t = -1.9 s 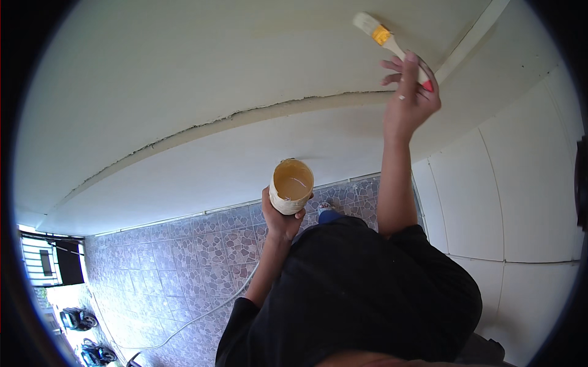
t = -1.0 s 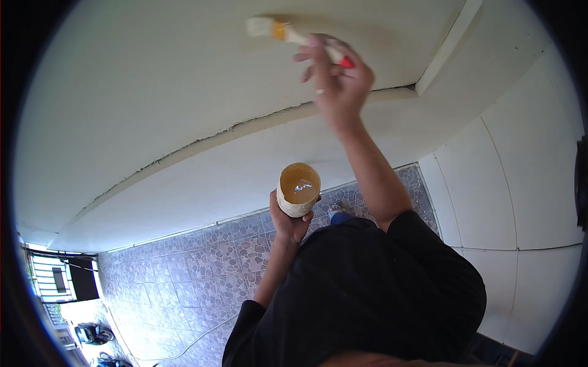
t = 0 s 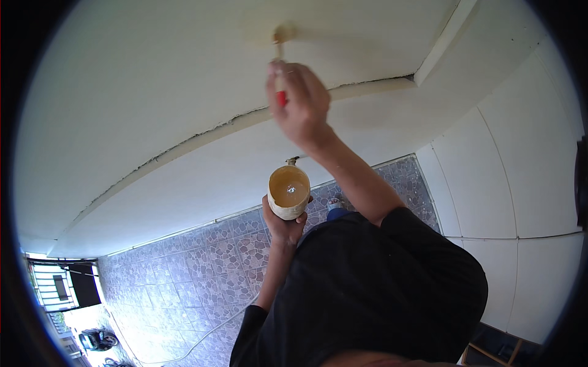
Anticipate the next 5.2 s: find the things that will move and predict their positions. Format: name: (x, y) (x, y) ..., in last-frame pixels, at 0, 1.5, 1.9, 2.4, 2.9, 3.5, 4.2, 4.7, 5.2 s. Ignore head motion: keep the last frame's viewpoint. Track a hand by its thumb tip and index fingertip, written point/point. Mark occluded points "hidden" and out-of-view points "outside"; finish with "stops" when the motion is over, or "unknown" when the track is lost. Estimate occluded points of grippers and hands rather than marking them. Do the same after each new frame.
wooden paintbrush with red tip: (279, 61) (376, 70) (295, 80) (244, 96) (270, 55) (280, 38) (265, 50) (391, 70) (366, 137)
white plastic paint cup: (288, 192) (269, 203) (266, 204) (261, 209) (256, 216) (260, 217) (270, 220) (283, 217) (326, 216)
left hand: (268, 194)/(289, 181) (249, 205)/(271, 192) (249, 204)/(269, 192) (244, 211)/(262, 197) (238, 221)/(254, 207) (240, 221)/(257, 208) (251, 221)/(271, 210) (265, 220)/(286, 206) (307, 218)/(326, 205)
right hand: (272, 74)/(275, 64) (374, 79)/(376, 72) (302, 91)/(302, 85) (251, 104)/(254, 99) (264, 64)/(266, 61) (276, 45)/(281, 38) (266, 55)/(268, 47) (379, 72)/(379, 67) (373, 133)/(367, 132)

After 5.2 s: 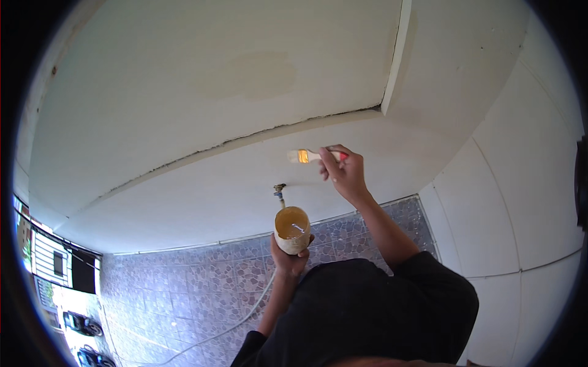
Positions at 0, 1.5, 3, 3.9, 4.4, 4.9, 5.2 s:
wooden paintbrush with red tip: (316, 156) (352, 284) (298, 320) (311, 309) (375, 278) (393, 230) (366, 220)
white plastic paint cup: (292, 229) (332, 286) (297, 305) (295, 302) (338, 275) (360, 241) (341, 230)
left hand: (275, 229)/(294, 220) (308, 288)/(324, 277) (270, 305)/(289, 294) (307, 308)/(291, 291) (355, 289)/(339, 259) (346, 234)/(361, 228) (323, 221)/(341, 217)
right hand: (320, 153)/(319, 153) (353, 279)/(356, 278) (294, 317)/(300, 310) (305, 312)/(312, 307) (367, 280)/(372, 275) (391, 237)/(394, 231) (365, 223)/(369, 221)

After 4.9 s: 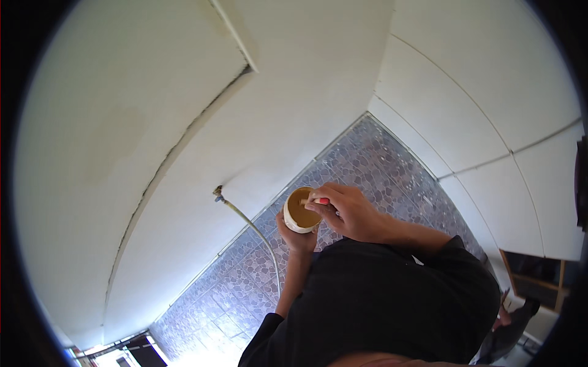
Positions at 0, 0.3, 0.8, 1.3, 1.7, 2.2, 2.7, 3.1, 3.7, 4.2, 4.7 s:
wooden paintbrush with red tip: (310, 201) (274, 206) (242, 219) (247, 198) (249, 169) (249, 141) (240, 145) (255, 133) (230, 58) (215, 73) (211, 79)
white plastic paint cup: (302, 211) (278, 210) (251, 221) (250, 209) (247, 192) (247, 168) (249, 165) (248, 169) (242, 184) (237, 190) (236, 192)
left hand: (284, 212)/(297, 197) (257, 212)/(271, 198) (231, 223)/(243, 211) (231, 212)/(244, 199) (229, 195)/(242, 180) (228, 173)/(241, 159) (230, 171)/(242, 156) (231, 176)/(241, 162) (224, 192)/(236, 176) (220, 194)/(233, 180) (219, 197)/(232, 182)
right hand: (310, 209)/(311, 201) (273, 210)/(279, 203) (241, 218)/(245, 214) (253, 179)/(256, 187) (255, 154)/(256, 161) (252, 125)/(254, 135) (239, 152)/(241, 146) (259, 118)/(260, 126) (229, 68)/(225, 54) (215, 78)/(211, 67) (211, 85)/(208, 77)

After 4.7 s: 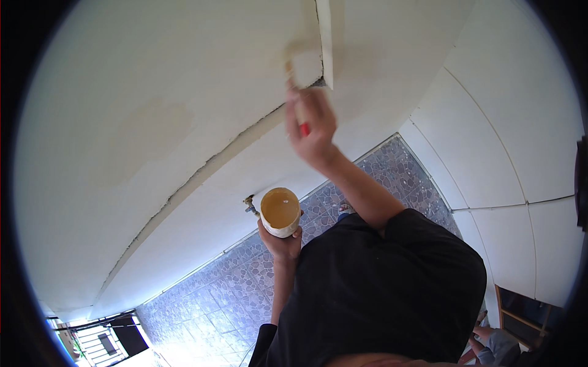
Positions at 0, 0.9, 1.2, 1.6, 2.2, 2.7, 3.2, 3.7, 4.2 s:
wooden paintbrush with red tip: (294, 89) (267, 87) (281, 57) (318, 68) (256, 70) (256, 80) (275, 73) (280, 49) (301, 33)
right hand: (291, 96)/(291, 86) (268, 89)/(265, 73) (275, 68)/(274, 52) (310, 81)/(313, 65) (260, 69)/(263, 65) (265, 80)/(264, 76) (279, 73)/(280, 68) (283, 49)/(286, 45) (287, 38)/(292, 31)

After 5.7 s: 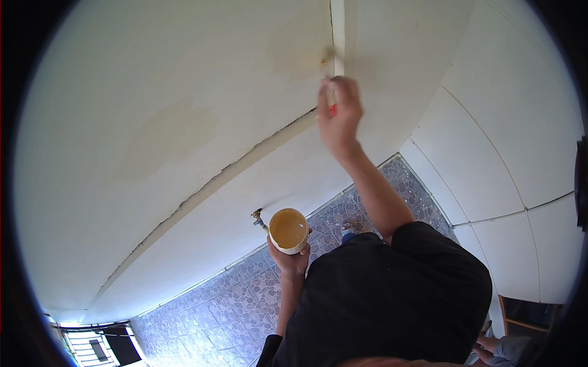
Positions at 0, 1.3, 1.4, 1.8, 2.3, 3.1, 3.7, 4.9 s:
wooden paintbrush with red tip: (328, 81) (317, 89) (284, 108) (310, 83) (320, 64) (206, 132) (196, 139) (325, 31)
left hand: (269, 231)/(287, 217) (271, 243)/(287, 227) (272, 242)/(288, 227) (273, 242)/(288, 226) (273, 241)/(289, 226) (271, 244)/(289, 228) (268, 246)/(285, 230) (273, 241)/(292, 227)
right hand: (320, 92)/(323, 86) (311, 97)/(314, 92) (280, 115)/(282, 110) (302, 94)/(304, 90) (310, 73)/(311, 68) (214, 129)/(210, 126) (204, 137)/(198, 134) (327, 36)/(322, 31)

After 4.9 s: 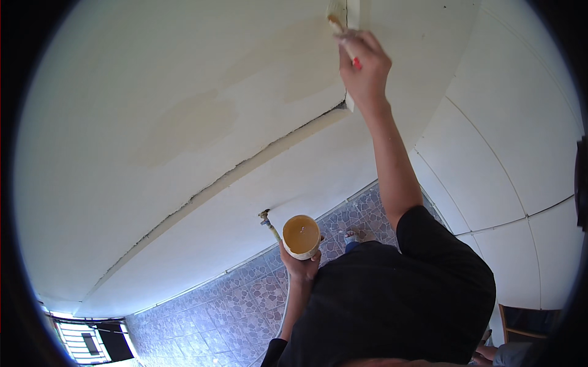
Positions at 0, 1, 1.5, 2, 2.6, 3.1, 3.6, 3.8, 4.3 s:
wooden paintbrush with red tip: (344, 39) (307, 54) (330, 41) (293, 48) (249, 93) (376, 45) (352, 62) (352, 81) (329, 179)
white plastic paint cup: (301, 237) (302, 237) (303, 237) (306, 235) (305, 238) (305, 236) (303, 238) (304, 238) (299, 223)
left hand: (281, 239)/(300, 226) (282, 238)/(302, 225) (282, 237)/(302, 224) (285, 236)/(306, 224) (284, 237)/(305, 226) (284, 237)/(302, 226) (285, 240)/(302, 227) (284, 240)/(301, 227) (273, 226)/(289, 213)
right hand: (344, 44)/(341, 39) (315, 51)/(311, 45) (328, 44)/(325, 38) (297, 50)/(294, 47) (258, 94)/(255, 91) (375, 45)/(378, 41) (351, 60)/(350, 58) (358, 66)/(355, 71) (326, 169)/(334, 162)

